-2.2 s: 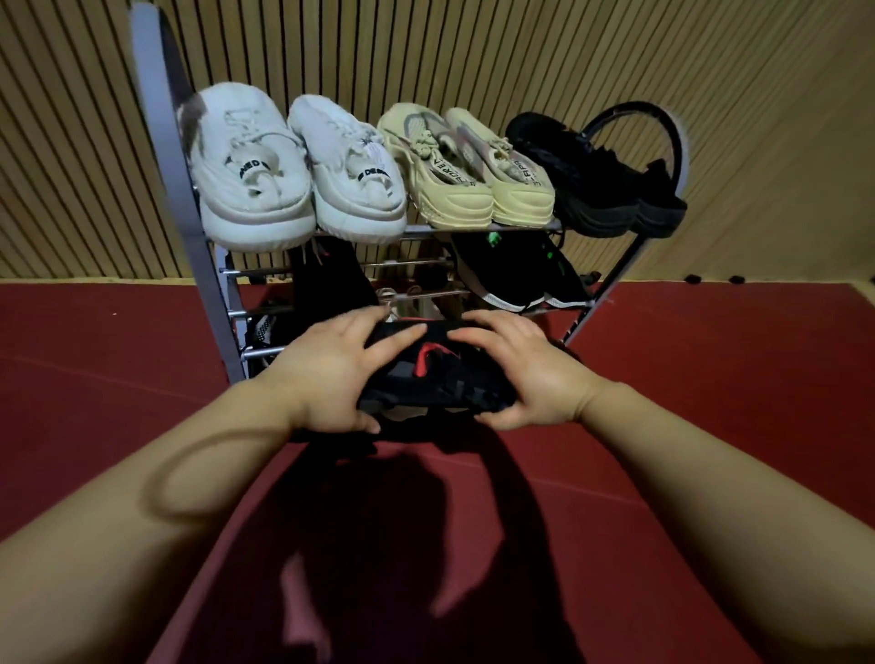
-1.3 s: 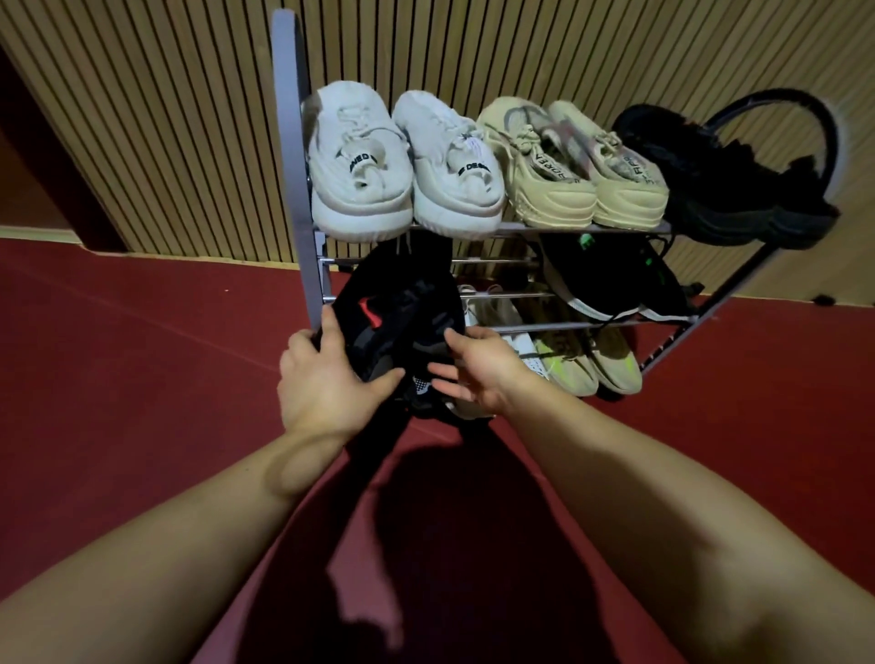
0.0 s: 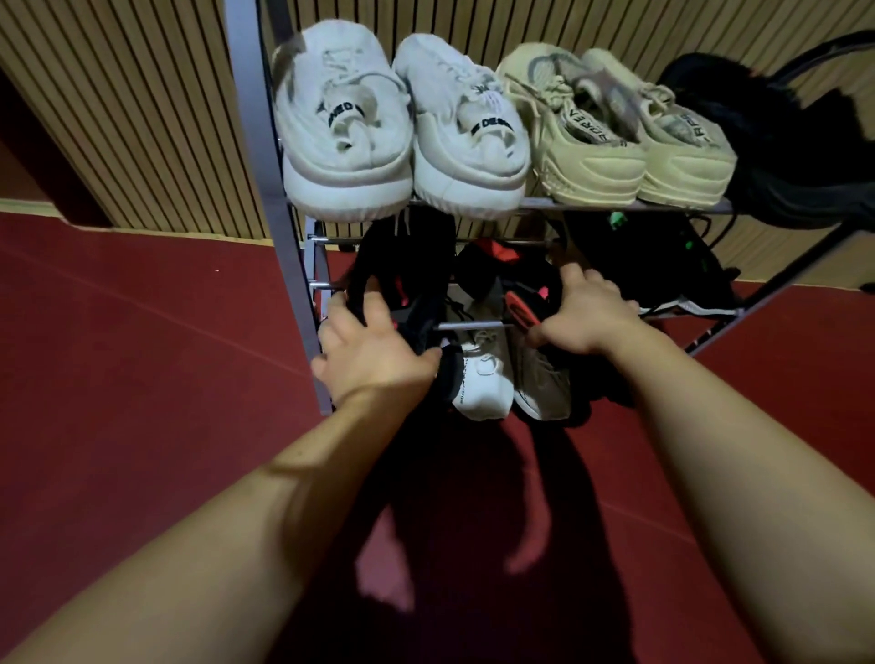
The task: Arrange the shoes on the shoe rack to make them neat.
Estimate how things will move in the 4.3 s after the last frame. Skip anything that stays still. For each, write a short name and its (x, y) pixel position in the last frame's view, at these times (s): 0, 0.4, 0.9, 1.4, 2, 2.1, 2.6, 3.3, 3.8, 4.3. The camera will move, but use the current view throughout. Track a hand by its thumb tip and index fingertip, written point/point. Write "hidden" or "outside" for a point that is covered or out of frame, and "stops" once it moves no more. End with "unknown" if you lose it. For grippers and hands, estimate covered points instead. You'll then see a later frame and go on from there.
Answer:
black sneaker with red heel tab: (401, 281) (404, 294) (406, 297) (401, 299) (405, 297) (408, 297) (405, 291) (398, 271) (395, 268) (394, 261)
black sneaker with red heel tab: (514, 281) (507, 322) (478, 345) (489, 314) (482, 295) (483, 296) (489, 292) (488, 281) stops
black sneaker with green stripes and white sole: (626, 263) (626, 263) (626, 263) (626, 263) (626, 263) (626, 263) (626, 263) (618, 261) (603, 273) (629, 302)
left hand: (438, 338)/(365, 281) (415, 388)/(360, 277) (419, 388)/(370, 280) (408, 400)/(373, 278) (435, 378)/(390, 278) (444, 371)/(383, 278) (432, 366)/(364, 302) (440, 382)/(452, 312) (430, 394)/(452, 313) (453, 394)/(458, 297)
right hand: (524, 337)/(562, 273) (567, 362)/(534, 262) (511, 306)/(461, 294) (521, 334)/(499, 283) (490, 383)/(485, 301) (488, 382)/(494, 281) (474, 357)/(535, 277) (609, 299)/(655, 276) (572, 326)/(643, 271) (624, 372)/(707, 300)

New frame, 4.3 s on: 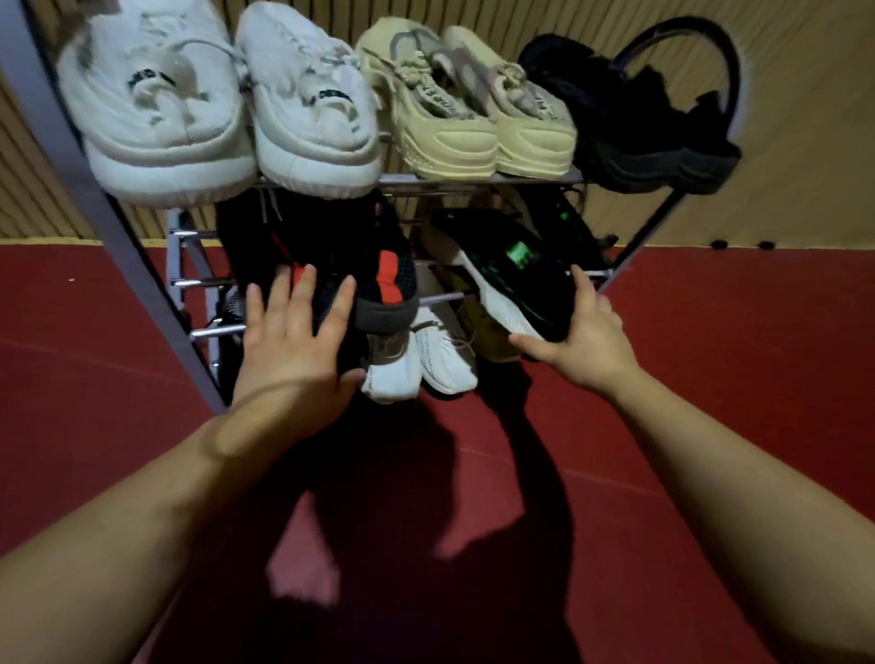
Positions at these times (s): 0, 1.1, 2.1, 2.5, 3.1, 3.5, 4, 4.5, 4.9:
black sneaker with red heel tab: (267, 251) (272, 269) stops
black sneaker with green stripes and white sole: (506, 271) (394, 266) (380, 264) (380, 264) (380, 264) (380, 264) (380, 264) (380, 264) (379, 246)
black sneaker with green stripes and white sole: (567, 230) (567, 230) (569, 225) (561, 224) (548, 241) (557, 281) (608, 417) (517, 430) (461, 453)
left hand: (349, 382)/(340, 282) (382, 338)/(312, 247) (492, 374)/(513, 286) (482, 339)/(458, 263) (474, 346)/(467, 273) (516, 354)/(507, 288) (535, 443)/(597, 341) (463, 509)/(466, 396) (434, 535)/(423, 408)
right hand: (508, 337)/(573, 263) (453, 275)/(459, 259) (583, 273)/(584, 249) (552, 257)/(596, 246) (536, 289)/(590, 252) (568, 342)/(614, 277) (648, 484)/(635, 392) (485, 311)/(516, 231) (367, 302)/(415, 230)

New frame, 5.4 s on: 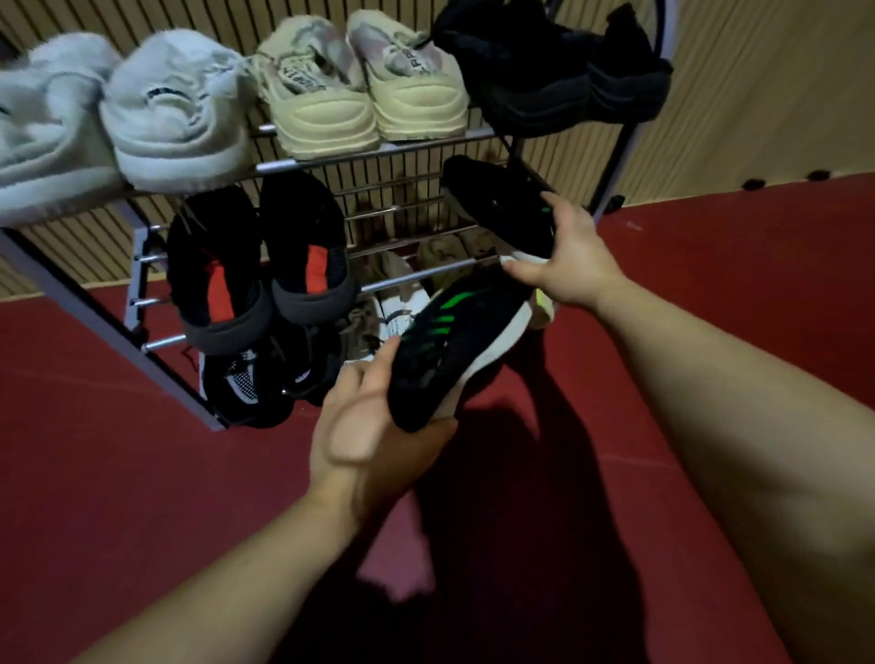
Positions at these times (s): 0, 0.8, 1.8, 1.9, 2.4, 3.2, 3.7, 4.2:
black sneaker with green stripes and white sole: (458, 342) (429, 218) stops
black sneaker with gray mesh pattern: (309, 361) (309, 361) (309, 361) (309, 361) (309, 361) (283, 365) (291, 374) (290, 377)
left hand: (458, 410)/(397, 320) (480, 244)/(400, 222) (470, 273)/(431, 214) (468, 269)/(432, 211) (441, 336)/(428, 268) (268, 456)/(254, 395) (269, 464)/(256, 396) (273, 467)/(257, 399)
right hand: (502, 260)/(544, 192) (501, 263)/(541, 198) (514, 264)/(547, 207) (507, 255)/(545, 204) (502, 268)/(548, 225) (274, 380)/(316, 316) (309, 397)/(332, 344) (293, 419)/(315, 339)

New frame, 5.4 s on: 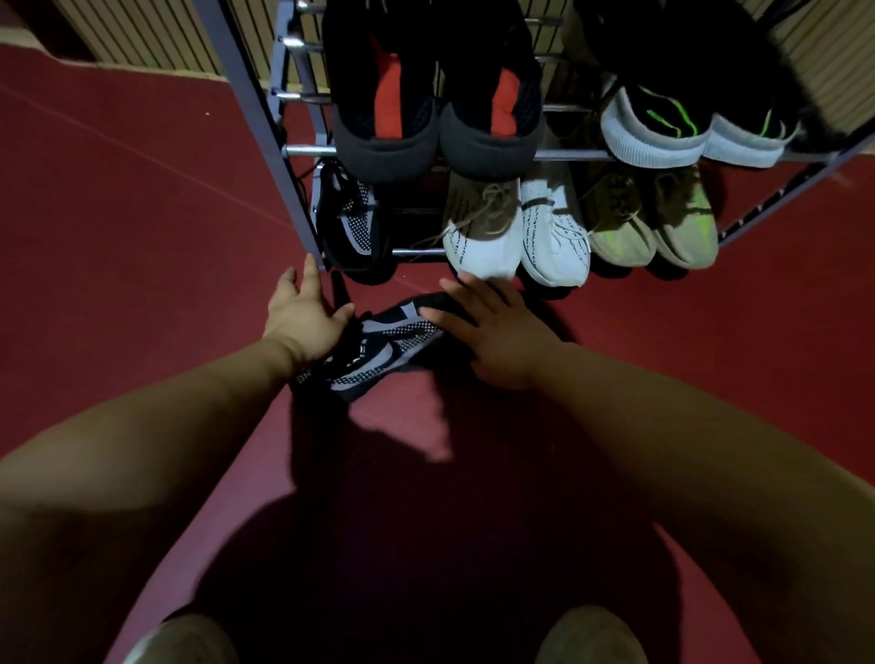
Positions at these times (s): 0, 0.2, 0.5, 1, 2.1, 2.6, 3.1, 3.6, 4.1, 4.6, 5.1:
black sneaker with gray mesh pattern: (383, 346) (404, 337) (404, 337) (404, 337) (404, 337) (407, 377) (408, 370) (371, 334) (375, 217) (374, 228) (343, 201)
black sneaker with gray mesh pattern: (351, 219) (351, 219) (349, 213) (373, 247) (501, 407) (503, 387) (507, 381) (498, 358) (463, 220) (443, 238) (404, 222)
left hand: (350, 299)/(306, 251) (387, 280)/(335, 223) (389, 249)/(326, 223) (397, 302)/(335, 239) (444, 433)/(459, 329) (420, 441)/(407, 345) (425, 453)/(411, 361) (395, 417)/(357, 311) (412, 252)/(389, 206) (397, 279)/(404, 229) (358, 282)/(361, 249)
right hand: (473, 349)/(424, 301) (497, 352)/(466, 287) (483, 351)/(462, 283) (472, 330)/(457, 259) (554, 453)/(542, 364) (484, 468)/(526, 376) (482, 461)/(512, 375) (488, 386)/(484, 318) (446, 261)/(473, 211) (428, 286)/(460, 212) (393, 264)/(421, 208)

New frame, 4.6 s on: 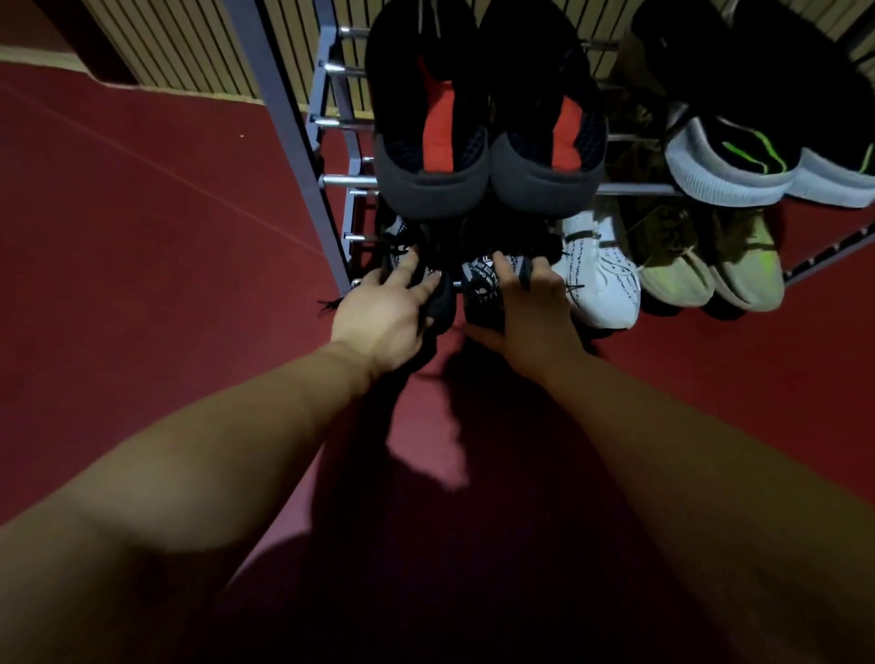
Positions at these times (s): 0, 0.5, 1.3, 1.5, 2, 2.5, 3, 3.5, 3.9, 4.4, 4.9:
black sneaker with gray mesh pattern: (410, 260) (378, 230) (370, 212) (383, 250) stops
black sneaker with gray mesh pattern: (489, 278) (448, 261) (459, 253) stops
white knit lace-up sneaker: (524, 256) (524, 256) (524, 256) (524, 256) (526, 259) (563, 266) (559, 259) (544, 274) (551, 303) (637, 477) (711, 458)
left hand: (432, 314)/(441, 261) (389, 315)/(394, 280) (419, 300)/(422, 227) (463, 312)/(469, 234) (468, 323)/(474, 245) (473, 318)/(482, 249) (471, 319)/(480, 250) (458, 314)/(480, 250) (453, 312)/(481, 253) (485, 429)/(502, 360) (505, 441)/(514, 374)
right hand: (465, 323)/(502, 245) (427, 297)/(458, 237) (478, 302)/(521, 244) (503, 339)/(552, 264) (516, 304)/(568, 282) (569, 314)/(609, 276) (536, 294)/(548, 257) (530, 356)/(562, 263) (528, 368)/(560, 266) (590, 520)/(584, 413) (680, 480)/(673, 446)

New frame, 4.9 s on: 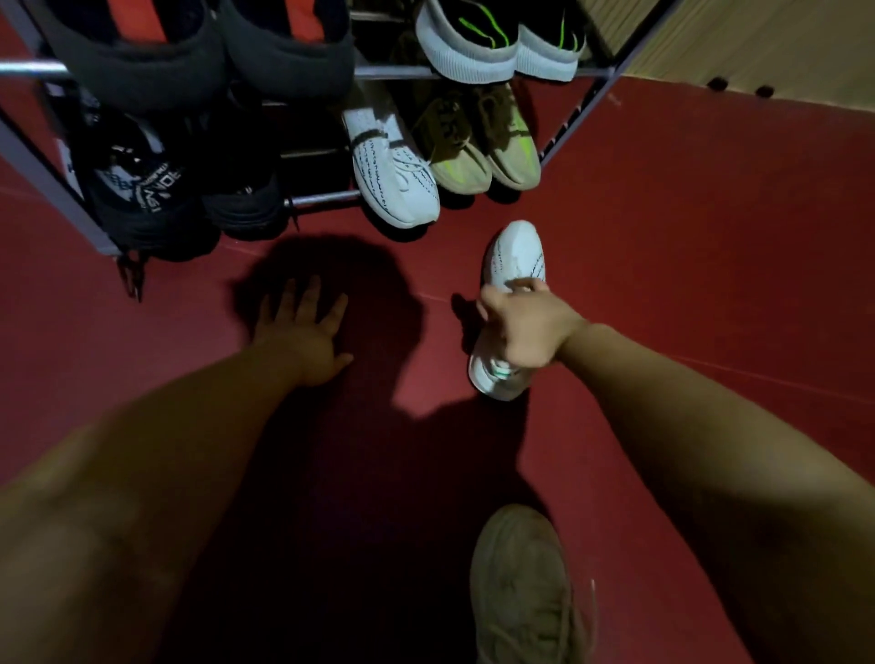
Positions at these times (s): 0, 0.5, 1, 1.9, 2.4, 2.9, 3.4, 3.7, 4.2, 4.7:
white knit lace-up sneaker: (509, 311) (501, 299) (501, 299) (501, 299) (476, 299) (478, 299) (457, 234) (448, 169) (386, 138) (397, 133)
white knit lace-up sneaker: (388, 160) (381, 157) (380, 230) (390, 341) (405, 285) (412, 295) (372, 234) (366, 171) (329, 146) (337, 145)
left hand: (351, 357)/(343, 292) (352, 368)/(339, 301) (352, 367)/(338, 299) (381, 409)/(408, 313) (467, 369)/(413, 290) (453, 403)/(442, 310) (420, 357)/(415, 305) (410, 269)/(398, 210) (358, 214)/(345, 177) (368, 218)/(352, 166)
right hand: (494, 337)/(484, 312) (376, 216)/(431, 176) (416, 320)/(463, 243) (471, 335)/(463, 263) (468, 365)/(503, 295) (461, 398)/(491, 324) (452, 362)/(477, 284) (432, 275)/(456, 197) (366, 219)/(366, 186) (392, 190)/(388, 167)

